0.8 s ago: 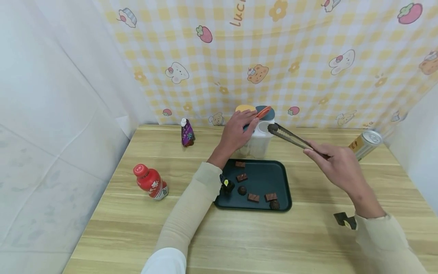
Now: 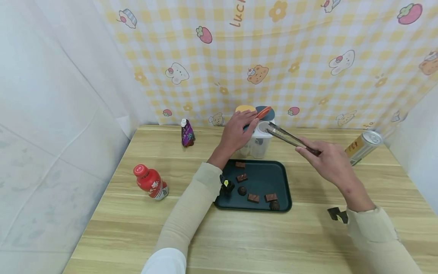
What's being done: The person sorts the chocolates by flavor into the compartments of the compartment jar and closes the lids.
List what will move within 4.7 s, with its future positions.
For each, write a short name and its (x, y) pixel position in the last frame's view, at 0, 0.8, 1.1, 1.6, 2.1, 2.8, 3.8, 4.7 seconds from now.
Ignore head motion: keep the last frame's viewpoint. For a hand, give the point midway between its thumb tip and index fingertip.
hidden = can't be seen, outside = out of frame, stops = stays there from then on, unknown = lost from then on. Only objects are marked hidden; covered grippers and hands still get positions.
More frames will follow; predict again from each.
metal tongs: (292, 139) (297, 146) (284, 170) (266, 190) (265, 191) (265, 191) (289, 153) (290, 136)
round dark chocolate: (242, 191) (242, 191) (242, 191) (242, 191) (242, 191) (242, 190) (263, 143) (266, 126)
right hand: (298, 144) (301, 152) (289, 174) (271, 194) (269, 194) (269, 195) (295, 160) (294, 142)

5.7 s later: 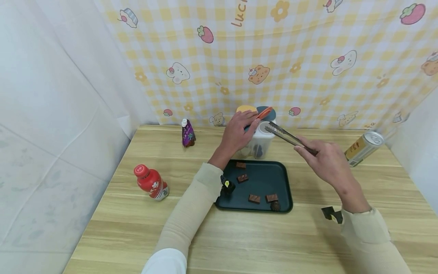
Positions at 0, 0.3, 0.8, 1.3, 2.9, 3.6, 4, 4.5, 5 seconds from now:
metal tongs: (291, 138) (297, 143) (305, 180) (303, 200) (301, 200) (304, 176) (302, 142) (293, 137) (292, 137)
round dark chocolate: (275, 205) (275, 205) (275, 205) (275, 205) (273, 203) (272, 174) (275, 131) (269, 124) (268, 126)
right hand: (296, 144) (301, 150) (310, 185) (310, 201) (306, 203) (312, 179) (310, 147) (299, 143) (298, 144)

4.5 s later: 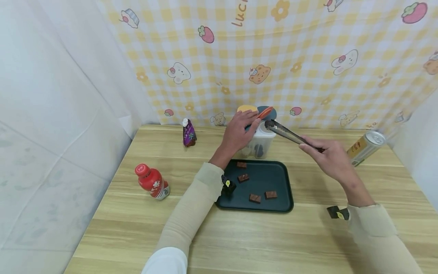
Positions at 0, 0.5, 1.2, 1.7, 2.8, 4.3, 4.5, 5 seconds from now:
metal tongs: (294, 136) (292, 137) (293, 137) (306, 156) (306, 181) (296, 181) stops
round dark chocolate: (270, 124) (268, 126) (263, 150) (263, 150) (263, 150) hidden hidden hidden
right hand: (300, 143) (298, 144) (299, 144) (312, 162) (311, 186) (274, 116) (272, 118) (271, 120)

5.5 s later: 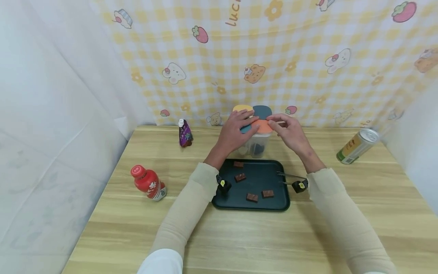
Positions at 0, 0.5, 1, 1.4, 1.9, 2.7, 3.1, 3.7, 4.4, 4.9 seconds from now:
left hand: (257, 122) (257, 123) (257, 123) (257, 123) (256, 123) (249, 117) (251, 123) (252, 126) stops
right hand: (267, 120) (265, 121) (265, 122) (268, 107) (259, 105) (267, 116) (265, 124) stops

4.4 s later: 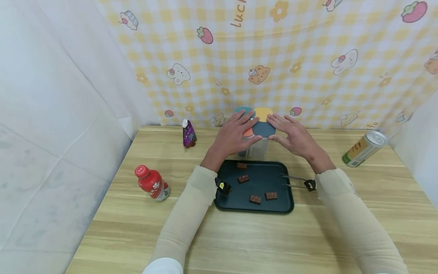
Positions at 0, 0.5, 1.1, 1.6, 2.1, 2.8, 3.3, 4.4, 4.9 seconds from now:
metal tongs: (298, 182) (298, 182) (298, 182) (298, 182) (298, 182) (305, 184) (304, 183) (297, 194) (295, 195)
right hand: (267, 129) (268, 128) (270, 121) (272, 121) (293, 150) (305, 185) (304, 186) (297, 196) (295, 199)

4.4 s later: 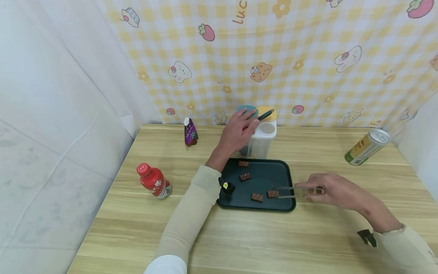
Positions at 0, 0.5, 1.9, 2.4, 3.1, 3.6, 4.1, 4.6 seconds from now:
metal tongs: (300, 192) (298, 193) (298, 160) (290, 132) (286, 135) (286, 135) (291, 149) (280, 189)
rectangular brown chocolate: (273, 193) (273, 193) (274, 157) (271, 122) (266, 129) (259, 152) stops
right hand: (299, 195) (297, 197) (302, 165) (296, 136) (291, 137) (291, 137) (295, 152) (283, 191)

